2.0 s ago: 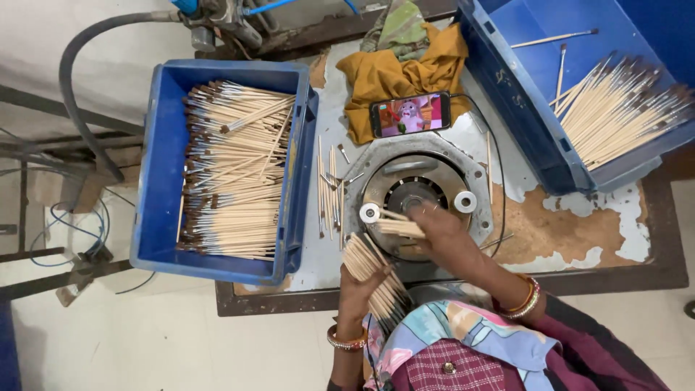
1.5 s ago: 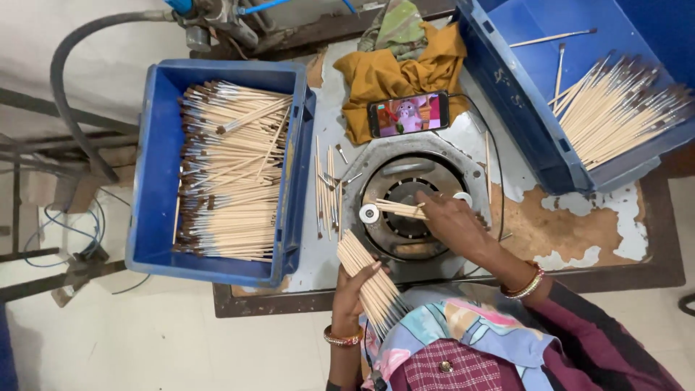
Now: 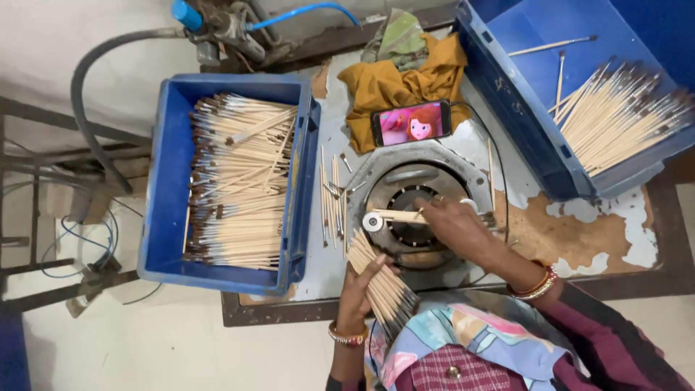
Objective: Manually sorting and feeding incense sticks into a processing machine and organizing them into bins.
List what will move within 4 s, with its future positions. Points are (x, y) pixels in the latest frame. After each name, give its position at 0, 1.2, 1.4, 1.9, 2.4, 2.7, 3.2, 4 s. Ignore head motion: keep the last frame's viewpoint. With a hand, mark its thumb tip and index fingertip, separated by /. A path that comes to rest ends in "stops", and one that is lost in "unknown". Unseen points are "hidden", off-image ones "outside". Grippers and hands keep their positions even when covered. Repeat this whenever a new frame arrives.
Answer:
large bundle of wooden-handled brushes: (380, 282) (374, 281) (384, 277) (373, 286) (377, 272) (372, 290) (372, 274) (375, 266)
small bundle of wooden-handled brushes: (429, 218) (425, 229) (416, 251) (428, 219) (443, 210) (432, 223) (444, 211) (442, 208)
left hand: (382, 259)/(380, 253) (385, 265)/(378, 254) (399, 264)/(388, 242) (378, 269)/(374, 262) (388, 260)/(382, 252) (380, 273)/(375, 266) (384, 260)/(379, 253) (393, 257)/(382, 249)
right hand: (436, 213)/(423, 196) (423, 229)/(408, 208) (417, 263)/(409, 246) (425, 220)/(413, 204) (438, 210)/(430, 197) (424, 221)/(417, 205) (437, 216)/(433, 205) (428, 217)/(428, 202)

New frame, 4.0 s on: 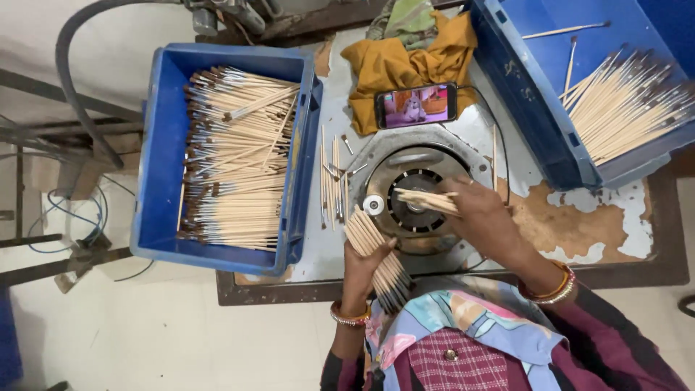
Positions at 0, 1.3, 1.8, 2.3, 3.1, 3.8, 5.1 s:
large bundle of wooden-handled brushes: (378, 261) hidden (363, 277) (383, 279) (378, 288) (374, 282) (387, 277)
small bundle of wooden-handled brushes: (447, 204) (430, 228) (439, 224) (417, 270) (408, 275) (429, 229) (429, 237)
right hand: (433, 213)/(433, 198) (416, 246)/(415, 215) (426, 224)/(418, 208) (416, 275)/(413, 259) (412, 272)/(406, 252) (427, 231)/(419, 212) (403, 240)/(414, 240)

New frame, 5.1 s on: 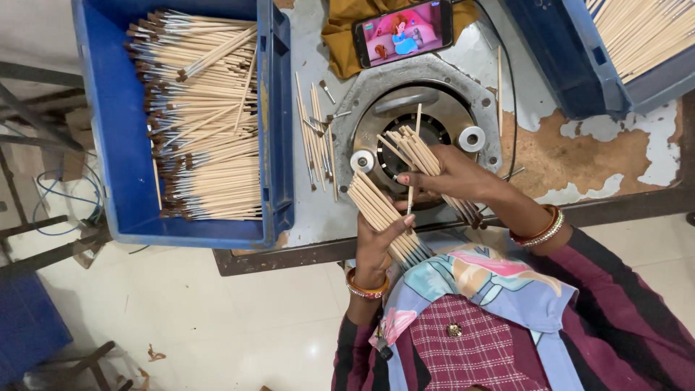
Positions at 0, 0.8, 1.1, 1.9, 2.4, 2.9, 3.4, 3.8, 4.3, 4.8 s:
large bundle of wooden-handled brushes: (388, 220) (396, 218) (374, 216) (372, 229) (385, 230) (356, 226) (364, 229) (367, 234) (373, 224) (365, 237)
small bundle of wooden-handled brushes: (432, 176) (442, 167) (492, 150) outside stops
small bundle of wooden-handled brushes: hidden hidden hidden hidden (410, 213) (410, 154) (404, 185) (414, 159) (398, 208) (415, 162)
left hand: (408, 219)/(391, 200) (418, 218)/(403, 202) (390, 208)/(376, 195) (383, 221)/(379, 209) (405, 234)/(402, 208) (362, 216)/(358, 209) (382, 227)/(372, 213) (360, 213)/(363, 206) (390, 227)/(384, 208) (365, 221)/(364, 210)
right hand: (403, 181)/(415, 178) (423, 161)/(415, 157) (467, 151)/(463, 142) (592, 3)/outside (413, 209)/(416, 203) (423, 161)/(418, 154) (409, 173)/(404, 173) (423, 163)/(416, 150) (403, 208)/(397, 192) (420, 157)/(414, 145)

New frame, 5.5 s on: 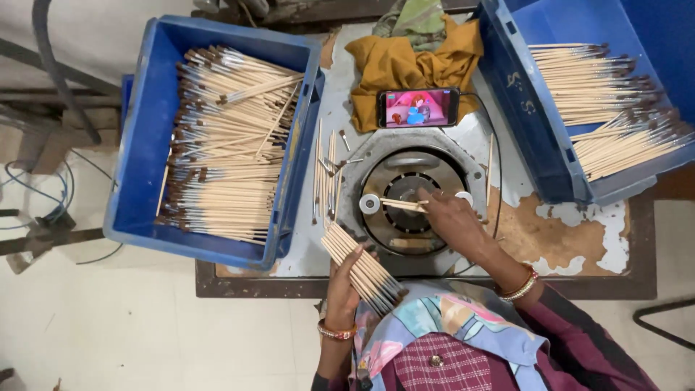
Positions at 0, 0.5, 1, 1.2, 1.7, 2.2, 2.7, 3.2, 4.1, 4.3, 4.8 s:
large bundle of wooden-handled brushes: (362, 268) (369, 265) (364, 263) (376, 268) (364, 277) (380, 262) (360, 276) (373, 266) (375, 275) (362, 271) (371, 270)
small bundle of wooden-handled brushes: (424, 207) (439, 232) (428, 207) (408, 256) (421, 216) (423, 244) (424, 210) (439, 240) (427, 251) (434, 215) (414, 242)
left hand: (359, 254)/(358, 246) (384, 256)/(377, 241) (375, 259)/(372, 249) (392, 268)/(388, 250) (372, 262)/(367, 251) (395, 263)/(392, 244) (368, 261)/(364, 255) (388, 267)/(384, 257) (392, 273)/(390, 257) (373, 255)/(369, 248) (387, 270)/(384, 257)
right hand: (428, 213)/(420, 194) (430, 242)/(422, 230) (426, 217)/(415, 204) (417, 251)/(406, 238) (427, 213)/(419, 202) (425, 257)/(420, 242) (427, 212)/(421, 199) (430, 256)/(422, 243) (426, 257)/(416, 245) (445, 211)/(433, 194) (416, 245)/(410, 225)

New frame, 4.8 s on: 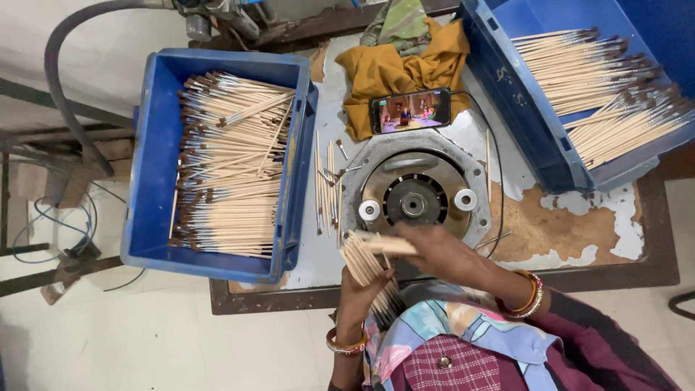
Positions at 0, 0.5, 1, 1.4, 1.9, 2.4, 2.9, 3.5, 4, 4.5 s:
small bundle of wooden-handled brushes: (410, 247) (425, 216) (442, 233) (426, 222) (422, 257) (427, 223) (423, 260) (423, 220) (431, 219) (420, 265)
left hand: (388, 276)/(384, 263) (365, 264)/(367, 258) (387, 266)/(380, 250) (375, 269)/(375, 261) (401, 286)/(400, 264) (366, 263)/(365, 258) (393, 275)/(390, 261) (375, 270)/(377, 262) (373, 263)/(373, 258) (396, 275)/(392, 259)
right hand: (413, 249)/(406, 230) (427, 216)/(417, 201) (432, 248)/(420, 232) (427, 219)/(416, 202) (429, 256)/(421, 243) (427, 219)/(419, 204) (422, 267)/(413, 256) (422, 227)/(409, 207) (431, 222)/(419, 204) (419, 268)/(405, 252)

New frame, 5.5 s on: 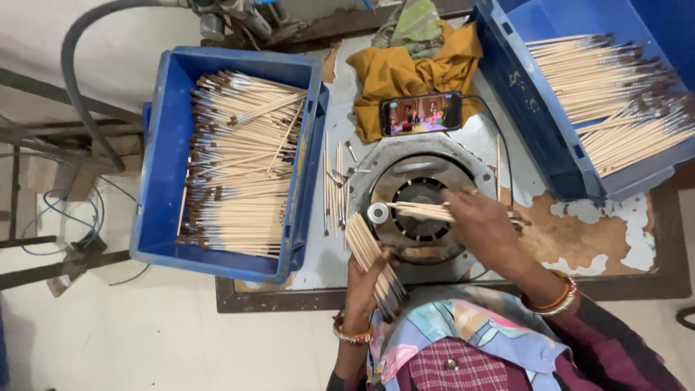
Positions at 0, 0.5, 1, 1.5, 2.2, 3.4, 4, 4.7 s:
large bundle of wooden-handled brushes: (374, 264) (378, 272) (375, 270) (379, 271) (378, 270) (376, 278) (380, 267) (375, 252)
small bundle of wooden-handled brushes: (451, 214) (432, 231) (439, 214) (437, 246) (423, 253) (443, 218) (442, 244) (435, 217)
left hand: (387, 256)/(382, 246) (395, 270)/(390, 257) (378, 258)/(377, 249) (395, 265)/(387, 245) (399, 271)/(396, 257) (388, 266)/(384, 258) (398, 262)/(394, 249) (391, 259)/(387, 250)
right hand: (442, 220)/(432, 205) (428, 233)/(416, 211) (439, 214)/(430, 200) (430, 256)/(423, 243) (420, 255)/(419, 237) (438, 220)/(428, 200) (432, 256)/(428, 242) (425, 235)/(422, 212)

